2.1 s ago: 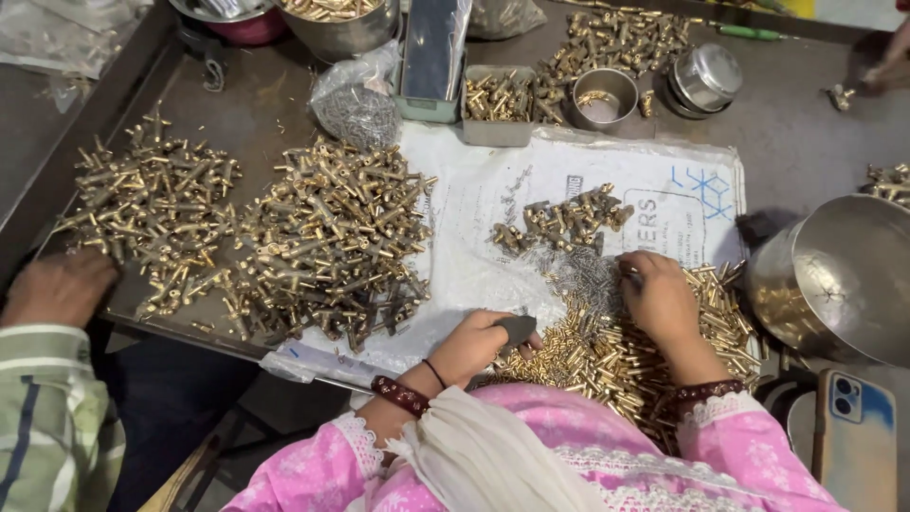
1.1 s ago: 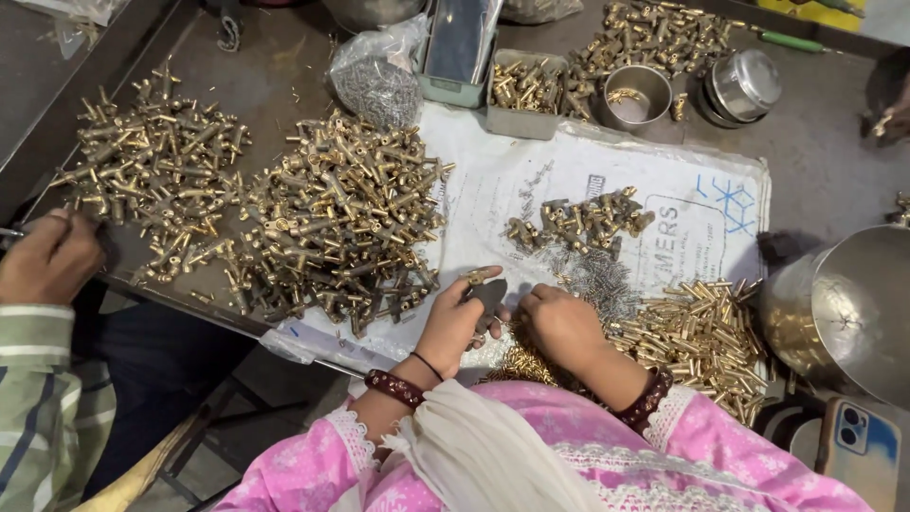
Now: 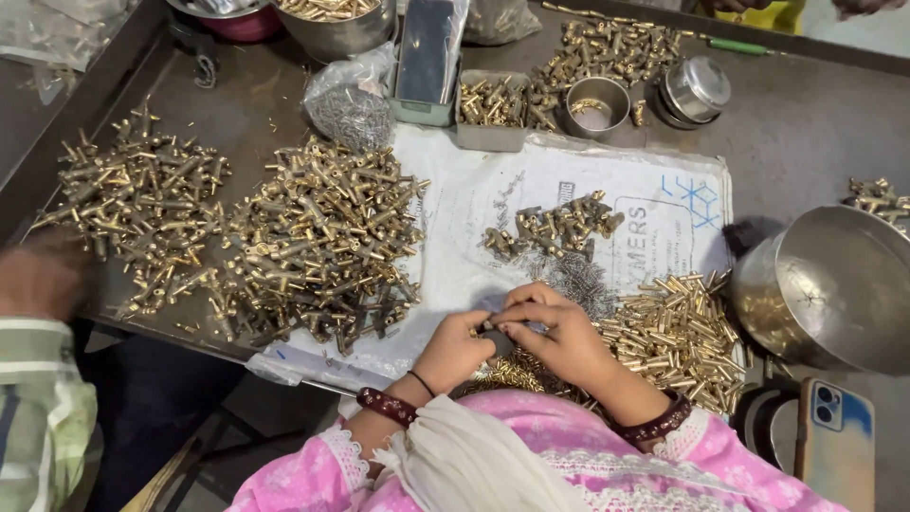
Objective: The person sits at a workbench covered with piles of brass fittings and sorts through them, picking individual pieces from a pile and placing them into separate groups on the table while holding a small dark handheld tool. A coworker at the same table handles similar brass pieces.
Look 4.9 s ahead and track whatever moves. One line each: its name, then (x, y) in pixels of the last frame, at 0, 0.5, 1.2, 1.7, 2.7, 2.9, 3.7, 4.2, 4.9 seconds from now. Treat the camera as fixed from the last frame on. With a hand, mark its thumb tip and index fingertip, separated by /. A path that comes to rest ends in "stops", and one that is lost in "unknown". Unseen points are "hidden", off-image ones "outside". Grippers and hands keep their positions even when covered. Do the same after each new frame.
small dark flat tool: (498, 341) (496, 338) (491, 336) (498, 344) (480, 310) (475, 309) (473, 304) (486, 313) hidden
brass valve fitting: (488, 324) (484, 325) (480, 322) (495, 328) (477, 342) (476, 337) (484, 341) (486, 346) hidden
left hand: (496, 348)/(506, 332) (488, 342)/(509, 328) (483, 341)/(501, 328) (502, 343)/(516, 337) (485, 313)/(501, 330) (481, 306)/(493, 328) (478, 294)/(503, 323) (486, 310)/(505, 319) (370, 216)/(344, 182)
right hand: (509, 337)/(500, 325) (675, 285)/(676, 271) (674, 272)/(680, 264) (538, 338)/(520, 326) (554, 323)/(549, 314) (535, 333)/(535, 325) (512, 324)/(510, 313) (508, 338)/(510, 325) (527, 341)/(524, 333)

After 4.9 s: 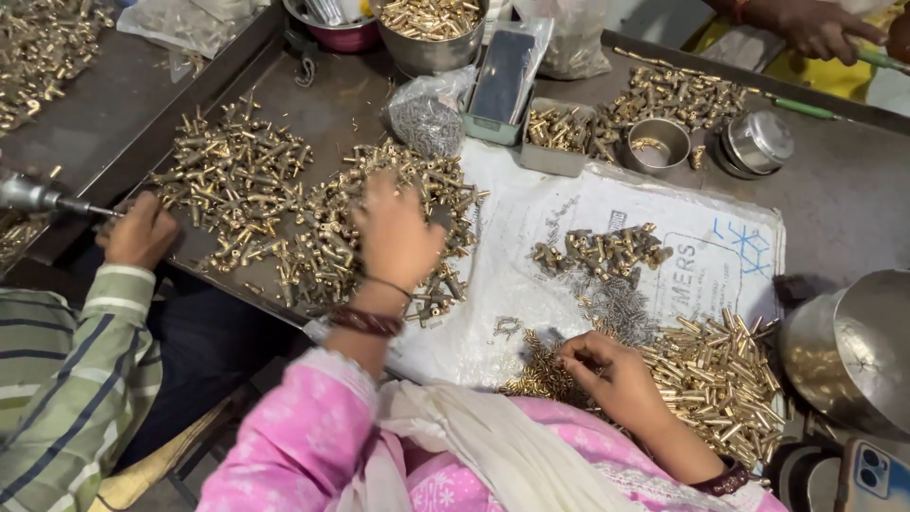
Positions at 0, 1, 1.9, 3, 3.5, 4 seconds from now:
small dark flat tool: hidden (543, 305) (572, 360) (473, 323) (485, 347) (549, 334)
brass valve fitting: hidden hidden hidden (457, 312) (480, 332) (546, 318)
left hand: (432, 222)/(413, 187) (543, 301)/(545, 254) (568, 361)/(581, 332) (469, 335)/(473, 311) (482, 350)/(494, 331) (541, 340)/(560, 324)
right hand: (566, 363)/(564, 355) (594, 269)/(601, 243) (665, 321)/(668, 303) (520, 320)/(510, 308) (521, 341)/(514, 329) (581, 326)/(579, 313)

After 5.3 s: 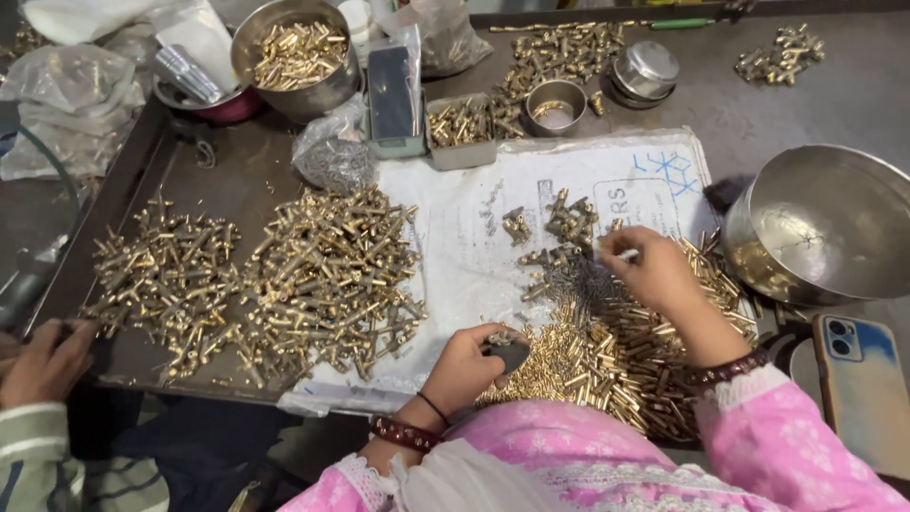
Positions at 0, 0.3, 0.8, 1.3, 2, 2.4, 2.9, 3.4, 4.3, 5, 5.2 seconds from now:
small dark flat tool: (508, 353) (514, 362) (513, 362) (517, 373) (483, 329) (460, 313) (487, 321) (478, 327) (525, 386) (495, 360) (509, 363)
brass valve fitting: (499, 340) (511, 343) (513, 345) (510, 355) (484, 357) (476, 339) (496, 359) (483, 355) hidden (485, 344) (499, 348)
left hand: (504, 363)/(526, 342) (512, 366)/(530, 346) (514, 369)/(535, 353) (522, 380)/(541, 363) (481, 335)/(498, 344) (468, 312)/(491, 344) (488, 331)/(510, 342) (482, 325)/(483, 354) (528, 391)/(538, 383) (492, 359)/(498, 341) (502, 367)/(515, 348)
right hand: (601, 268)/(596, 254) (530, 322)/(522, 311) (531, 317)/(525, 310) (521, 343)/(519, 335) (529, 340)/(523, 331) (526, 337)/(520, 324) (511, 344)/(513, 330) (540, 298)/(543, 281) (472, 312)/(449, 301) (505, 337)/(497, 328) (510, 339)/(504, 329)

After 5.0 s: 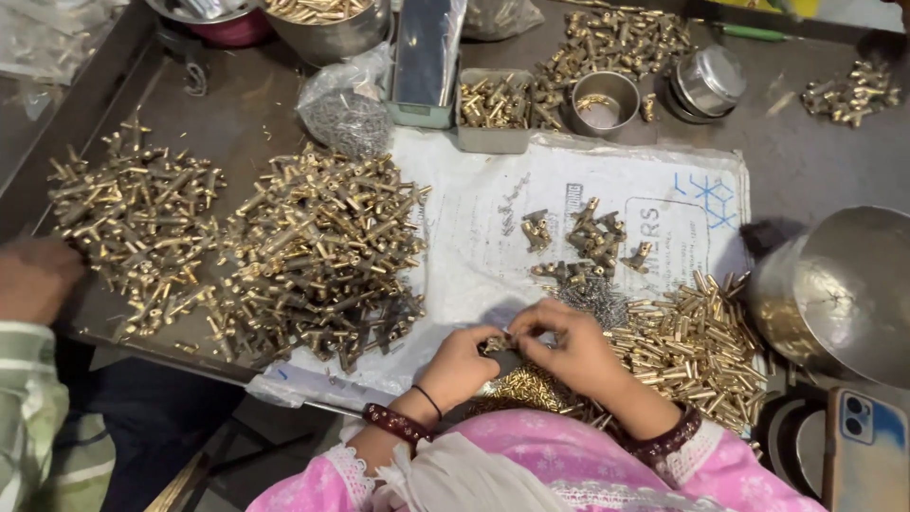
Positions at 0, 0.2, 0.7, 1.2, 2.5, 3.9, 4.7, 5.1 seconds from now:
small dark flat tool: (505, 363) (519, 369) (518, 355) (516, 358) (528, 351) (517, 333) (523, 349) (517, 349)
brass valve fitting: (496, 344) (511, 351) (506, 340) (509, 340) (519, 380) (511, 368) (513, 345) (513, 335)
left hand: (502, 362)/(510, 343) (511, 372)/(528, 353) (512, 362)/(539, 344) (509, 365)/(537, 347) (536, 356)/(542, 367) (522, 333)/(540, 351) (526, 352)/(536, 307) (511, 358)/(532, 340)
right hand: (523, 344)/(516, 333) (529, 348)/(525, 336) (575, 307)/(573, 295) (683, 285)/(678, 273) (542, 358)/(544, 341) (533, 362)/(539, 350) (612, 295)/(602, 270) (685, 274)/(682, 262)

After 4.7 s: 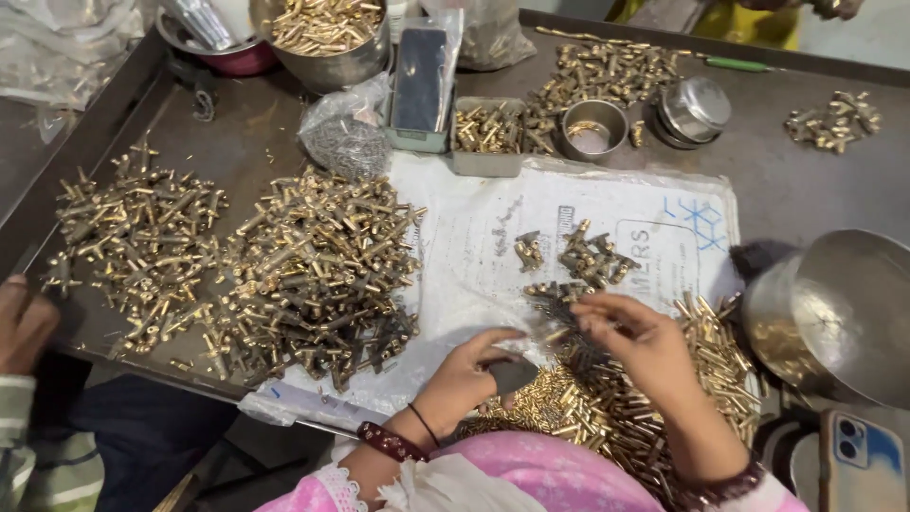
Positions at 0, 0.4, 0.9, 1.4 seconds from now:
small dark flat tool: (510, 375) (505, 376) (498, 383) (543, 390)
brass valve fitting: (501, 372) (502, 361) (492, 367) (532, 371)
left hand: (514, 379)/(525, 334) (499, 385)/(520, 367) (510, 382)/(523, 369) (533, 393)/(546, 376)
right hand: (599, 324)/(590, 299) (670, 305)/(668, 293) (656, 319)/(654, 309) (555, 374)/(560, 360)

